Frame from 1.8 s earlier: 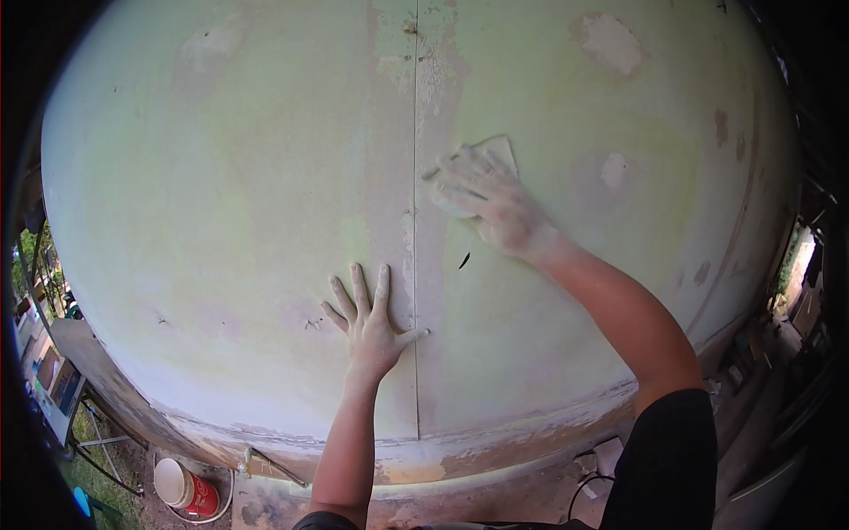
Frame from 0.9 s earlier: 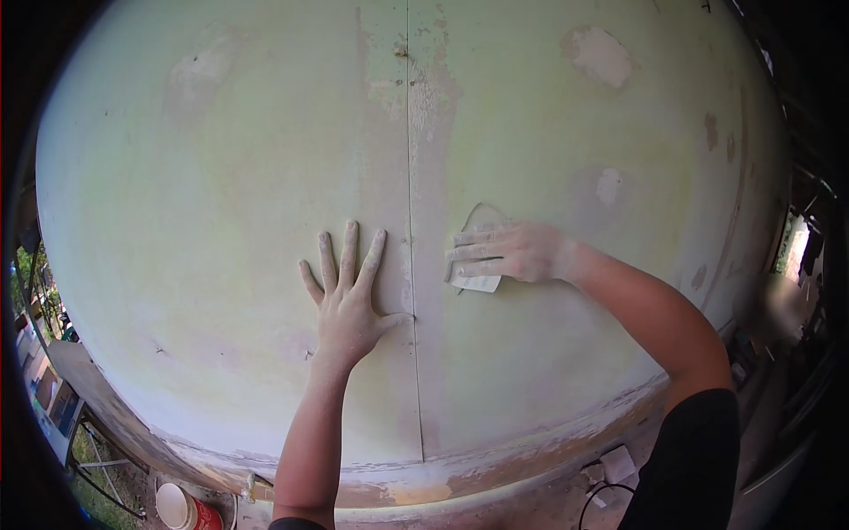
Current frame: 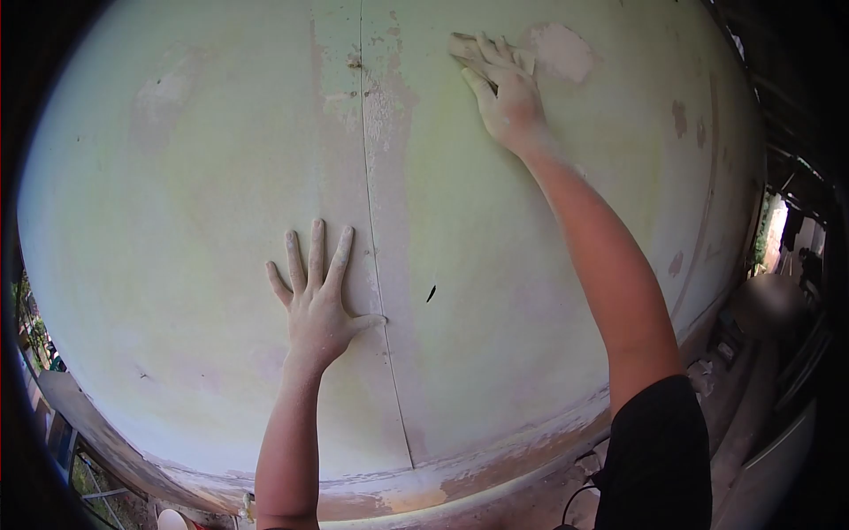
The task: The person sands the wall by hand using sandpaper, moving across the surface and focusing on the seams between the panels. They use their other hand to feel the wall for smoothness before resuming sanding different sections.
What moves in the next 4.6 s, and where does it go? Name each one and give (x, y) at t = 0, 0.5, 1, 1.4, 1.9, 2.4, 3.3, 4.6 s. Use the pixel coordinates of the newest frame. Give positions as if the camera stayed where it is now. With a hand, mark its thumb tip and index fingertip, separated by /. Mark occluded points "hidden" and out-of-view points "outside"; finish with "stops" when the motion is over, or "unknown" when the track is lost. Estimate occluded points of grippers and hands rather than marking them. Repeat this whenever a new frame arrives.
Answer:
folded sheet of sandpaper: (490, 60) (522, 105) (482, 210) (447, 262) (505, 111) (541, 82) (441, 274) (485, 349)
left hand: (382, 326)/(346, 232) (383, 326)/(347, 233) (383, 327)/(347, 238) (378, 323)/(349, 238) (377, 324)/(349, 240) (376, 324)/(350, 239) (378, 326)/(350, 240) (391, 385)/(383, 347)
right hand: (466, 89)/(450, 56) (512, 126)/(497, 97) (484, 233)/(458, 216) (446, 290)/(419, 277) (485, 135)/(478, 103) (535, 101)/(530, 85) (442, 302)/(410, 286) (472, 350)/(489, 329)

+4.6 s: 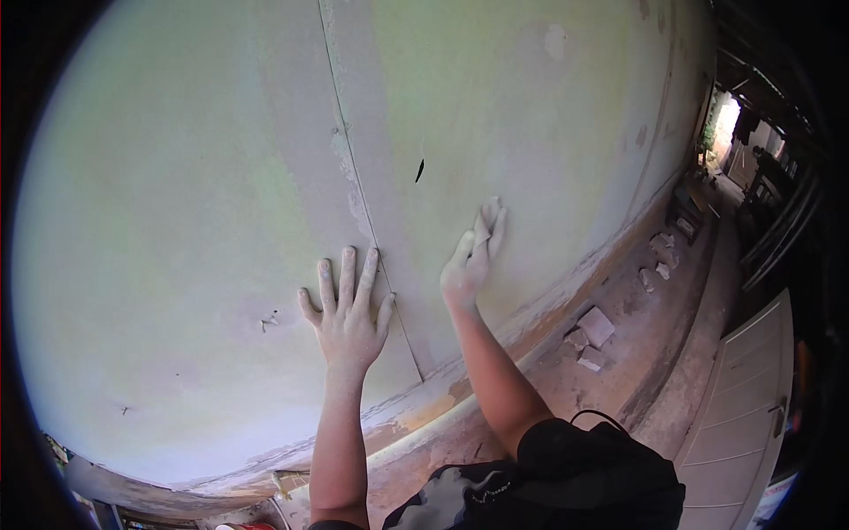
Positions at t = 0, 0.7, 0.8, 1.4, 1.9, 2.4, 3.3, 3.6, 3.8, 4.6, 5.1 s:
folded sheet of sandpaper: (486, 228) (492, 263) (453, 306) (457, 328) (471, 330) (463, 329) (477, 325) (455, 344) (461, 333) (460, 348) (449, 359)
left hand: (388, 297)/(369, 254) (393, 333)/(386, 295) (392, 332)/(387, 296) (399, 347)/(405, 310) (397, 348)/(412, 311) (399, 350)/(412, 312) (393, 362)/(414, 344) (400, 365)/(417, 345) (403, 346)/(417, 332) (423, 330)/(437, 316) (437, 348)/(458, 329)
right hand: (472, 231)/(484, 205) (476, 265)/(493, 245) (433, 313)/(449, 291) (448, 324)/(464, 317) (456, 330)/(475, 322) (458, 323)/(471, 317) (474, 325)/(484, 316) (449, 346)/(457, 338) (458, 330)/(464, 324) (451, 349)/(452, 344) (461, 348)/(456, 340)

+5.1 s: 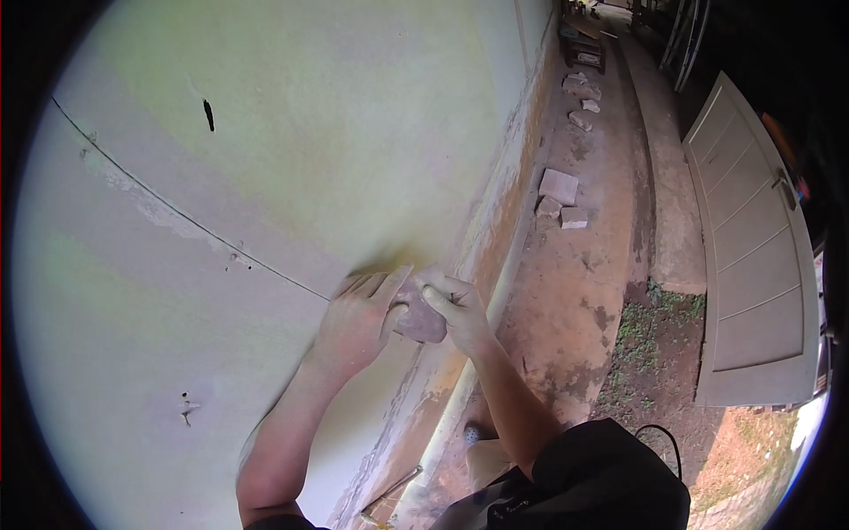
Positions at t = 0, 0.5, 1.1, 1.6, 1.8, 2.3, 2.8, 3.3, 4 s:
left hand: (397, 308)/(405, 270) (387, 305)/(403, 271) (371, 297)/(378, 274) (370, 294)/(372, 275) (371, 295)/(374, 275) stops
right hand: (425, 289)/(415, 284) (422, 329)/(415, 315) (426, 308)/(425, 286) (408, 324)/(403, 302) (427, 317)/(426, 295) (432, 318)/(433, 299) (420, 325)/(419, 304) (414, 329)/(415, 326) (423, 329)/(423, 311)

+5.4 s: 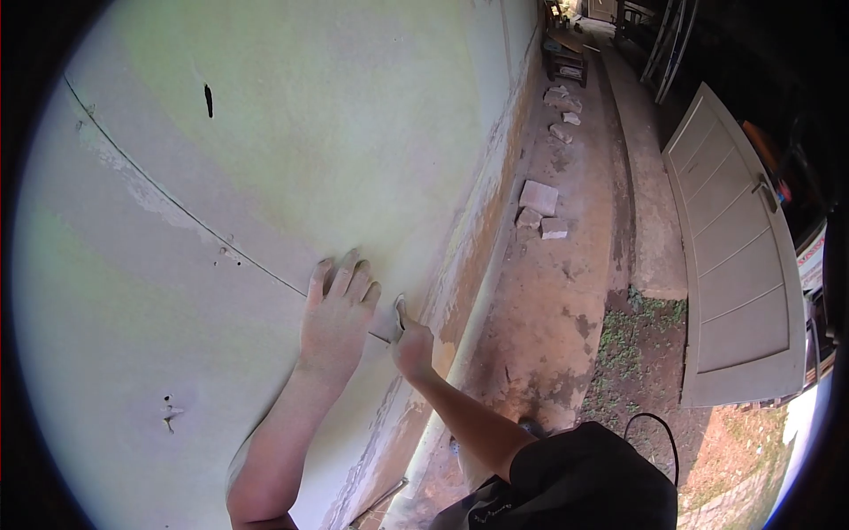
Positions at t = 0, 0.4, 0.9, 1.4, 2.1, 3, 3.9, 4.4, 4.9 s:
folded sheet of sandpaper: (399, 313) (393, 320) (407, 309) (395, 311) (394, 305) (401, 292) (389, 302) (377, 315) (375, 301)
left hand: (360, 306)/(368, 285) (360, 306)/(369, 286) (362, 306)/(369, 287) (345, 291)/(347, 266) (347, 296)/(354, 275) (350, 297)/(357, 275) stops
right hand: (398, 324)/(398, 297) (389, 330)/(389, 320) (404, 324)/(405, 299) (391, 331)/(396, 299) (398, 312)/(401, 288) (402, 307)/(404, 287) (390, 318)/(393, 288) (382, 331)/(386, 294) (378, 331)/(383, 295)

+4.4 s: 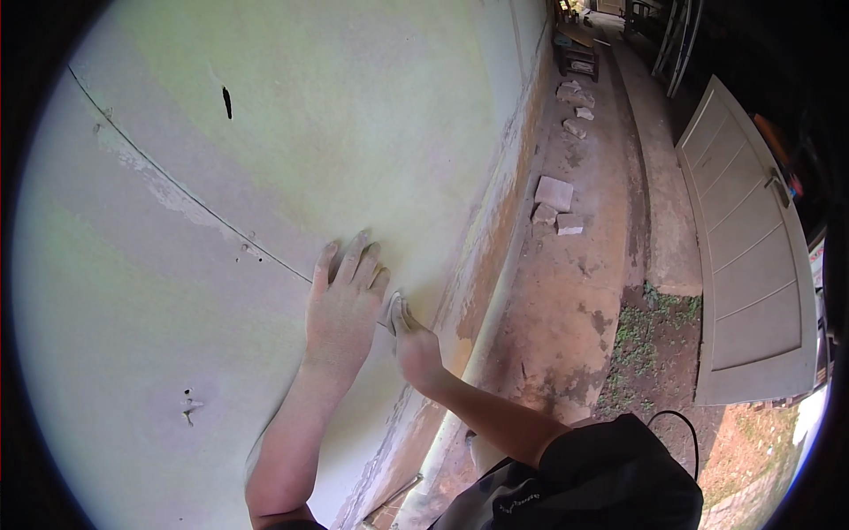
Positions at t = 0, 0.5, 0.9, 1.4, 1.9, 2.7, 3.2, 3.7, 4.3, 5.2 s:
folded sheet of sandpaper: (395, 310) (394, 296) (391, 305) (391, 309) (393, 311) (436, 265) (440, 258) (447, 253) (441, 250) (429, 255)
left hand: (369, 292)/(378, 272) (372, 294)/(380, 274) (371, 295)/(380, 274) (374, 297)/(382, 275) (373, 297)/(379, 275) (378, 293)/(377, 277) (379, 298)/(380, 266) (382, 300)/(382, 271) stops
right hand: (400, 327)/(404, 289) (396, 327)/(401, 290) (395, 327)/(399, 291) (390, 325)/(391, 291) (393, 325)/(396, 289) (441, 281)/(442, 257) (438, 271)/(440, 255) (445, 263)/(444, 251) (444, 260)/(441, 249) (429, 270)/(431, 243)

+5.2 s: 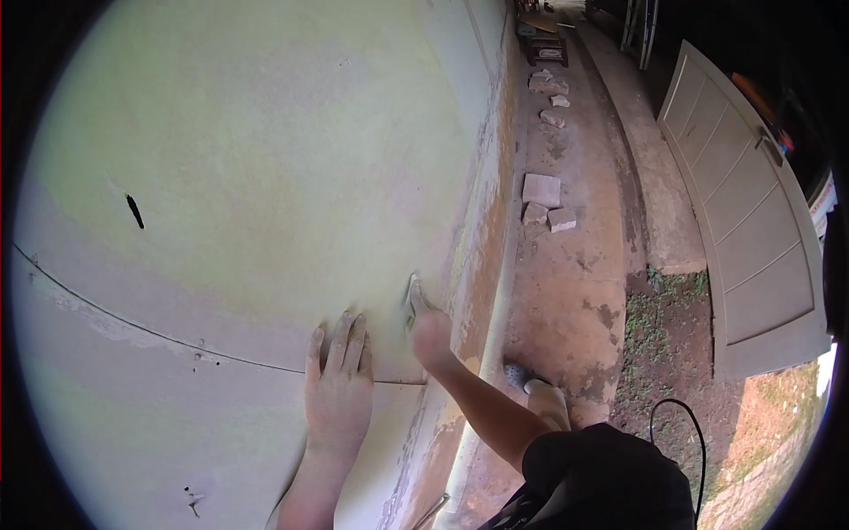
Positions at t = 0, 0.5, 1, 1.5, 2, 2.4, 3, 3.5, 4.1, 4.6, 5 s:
folded sheet of sandpaper: (413, 294) (408, 309) (409, 323) (383, 340) (407, 282) (416, 271) (425, 284) (420, 298) (404, 294) (436, 254) (408, 292)
left hand: (368, 365)/(360, 340) (370, 363)/(361, 338) (369, 365)/(364, 339) (369, 367)/(365, 341) (366, 367)/(362, 344) (365, 367)/(360, 346) (368, 366)/(361, 343) (366, 366)/(360, 341) (346, 375)/(346, 341) (303, 468)/(246, 472) (317, 484)/(244, 492)
right hand: (416, 310)/(413, 282) (408, 329)/(409, 297) (413, 334)/(410, 308) (395, 353)/(388, 317) (411, 304)/(411, 267) (416, 295)/(413, 272) (427, 300)/(426, 279) (419, 315)/(419, 288) (402, 310)/(402, 279) (431, 263)/(435, 242) (407, 320)/(402, 278)

